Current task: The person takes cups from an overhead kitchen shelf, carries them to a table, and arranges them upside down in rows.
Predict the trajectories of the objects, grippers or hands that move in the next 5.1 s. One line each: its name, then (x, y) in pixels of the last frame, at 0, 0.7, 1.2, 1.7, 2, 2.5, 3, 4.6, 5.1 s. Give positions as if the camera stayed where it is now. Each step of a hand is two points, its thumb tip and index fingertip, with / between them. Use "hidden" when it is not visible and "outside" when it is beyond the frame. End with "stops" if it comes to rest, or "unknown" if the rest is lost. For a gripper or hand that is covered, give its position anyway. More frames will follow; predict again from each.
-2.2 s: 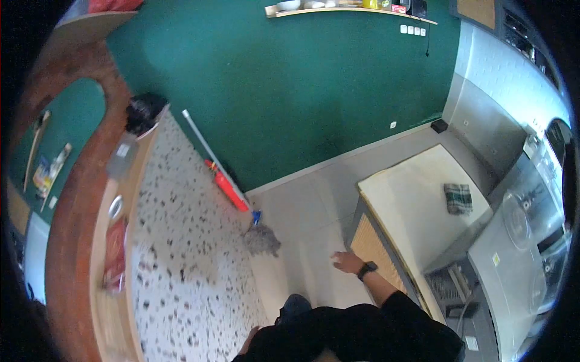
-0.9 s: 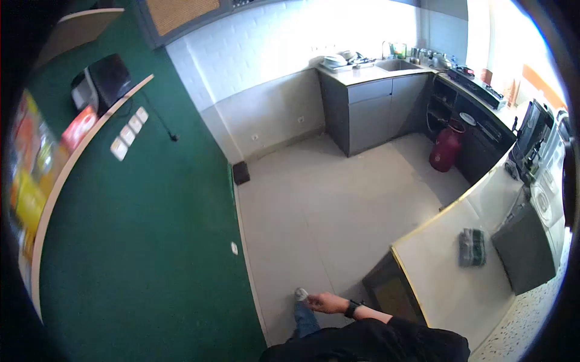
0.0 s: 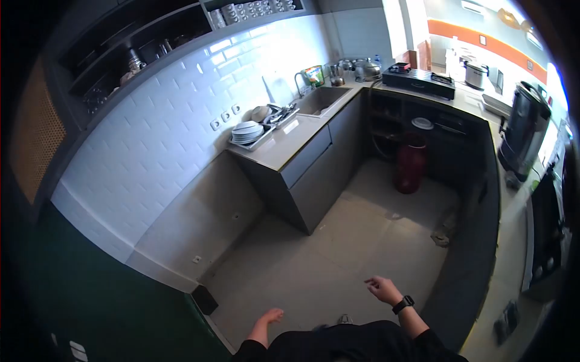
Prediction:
left hand: (282, 311)/(282, 312) (279, 214)/(280, 218) (279, 87)/(279, 86) (237, 21)/(232, 19) (235, 22)/(224, 21) unknown
right hand: (368, 287)/(366, 281) (307, 148)/(304, 146) (314, 96)/(311, 94) (276, 27)/(273, 25) (245, 9)/(244, 7) unknown

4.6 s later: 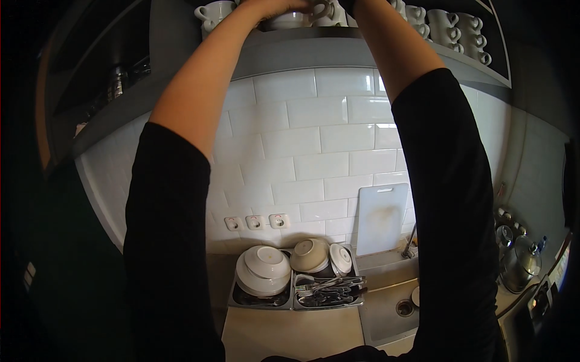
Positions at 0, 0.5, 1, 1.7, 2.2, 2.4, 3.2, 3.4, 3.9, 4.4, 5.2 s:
white ceramic cup: hidden hidden (264, 145) outside hidden hidden hidden hidden hidden hidden hidden

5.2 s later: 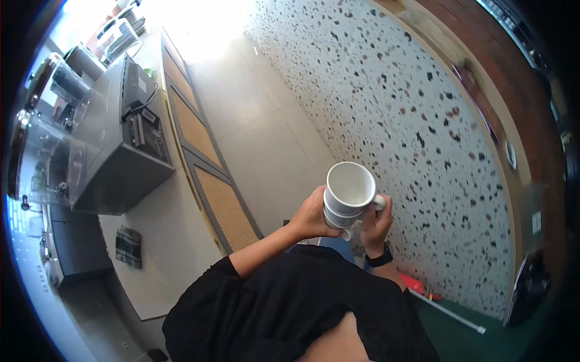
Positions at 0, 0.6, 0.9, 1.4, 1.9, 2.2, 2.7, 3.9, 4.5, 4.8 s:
white ceramic cup: (350, 186) (293, 35) (243, 18) outside outside outside outside outside outside outside
white ceramic cup: (340, 213) (295, 47) (249, 24) outside outside outside outside outside outside outside
white ceramic cup: (337, 224) (297, 51) (251, 26) outside outside outside outside outside outside outside
left hand: (338, 230)/(336, 185) (302, 55)/(287, 39) (257, 28)/(240, 20) outside outside outside outside outside outside outside
right hand: (370, 201)/(372, 199) (310, 31)/(310, 33) (255, 11)/(256, 12) outside outside outside outside outside outside outside

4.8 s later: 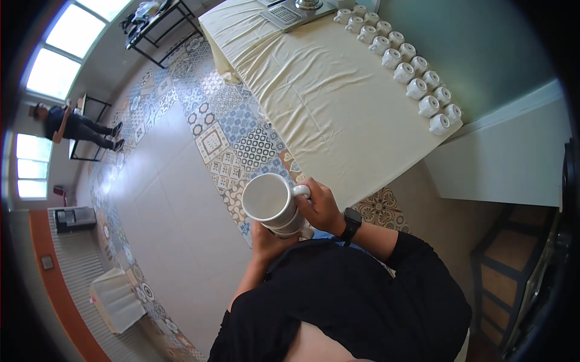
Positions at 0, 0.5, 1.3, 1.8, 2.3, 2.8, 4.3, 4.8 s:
white ceramic cup: (268, 199) (214, 126) (244, 36) (285, 35) (304, 31) (297, 33) (325, 13) (326, 22)
white ceramic cup: (284, 223) (206, 144) (235, 44) (274, 37) hidden hidden (299, 32) (299, 32)
white ceramic cup: (290, 231) (208, 154) (233, 51) (271, 43) hidden hidden hidden hidden
left hand: (299, 231)/(278, 205) (211, 156)/(210, 131) (232, 57)/(244, 43) (270, 48)/(283, 41) (301, 39)/(307, 32) (297, 42)/(302, 36) (285, 27)/(289, 19) (270, 44)/(276, 39)
right hand: (298, 196)/(298, 190) (220, 127)/(224, 124) (248, 29)/(251, 29) (280, 29)/(286, 28) (304, 28)/(308, 25) (299, 29)/(303, 25) (326, 3)/(329, 7) (318, 19)/(330, 12)

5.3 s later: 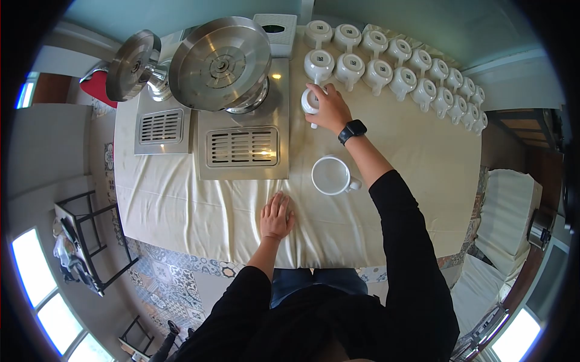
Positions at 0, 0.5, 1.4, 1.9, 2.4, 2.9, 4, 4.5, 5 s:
white ceramic cup: (331, 176) (331, 176) (333, 176) (366, 154) (354, 110) stops
white ceramic cup: hidden hidden hidden (332, 172) (332, 172) (332, 172) (332, 172) (384, 157) (387, 111)
left hand: (291, 213)/(286, 197) (291, 212)/(287, 197) (324, 175)/(320, 159) (311, 185)/(302, 170) (305, 207)/(306, 187) (305, 207)/(305, 187) (325, 175)/(323, 163) (326, 196)/(325, 181) (322, 199)/(322, 182)
right hand: (311, 115)/(310, 85) (324, 110)/(336, 90) (358, 168)/(351, 157) (380, 149)/(373, 137) (346, 115)/(364, 94) (340, 111)/(353, 87) (356, 169)/(344, 165) (393, 153)/(393, 147) (374, 116)/(393, 104)

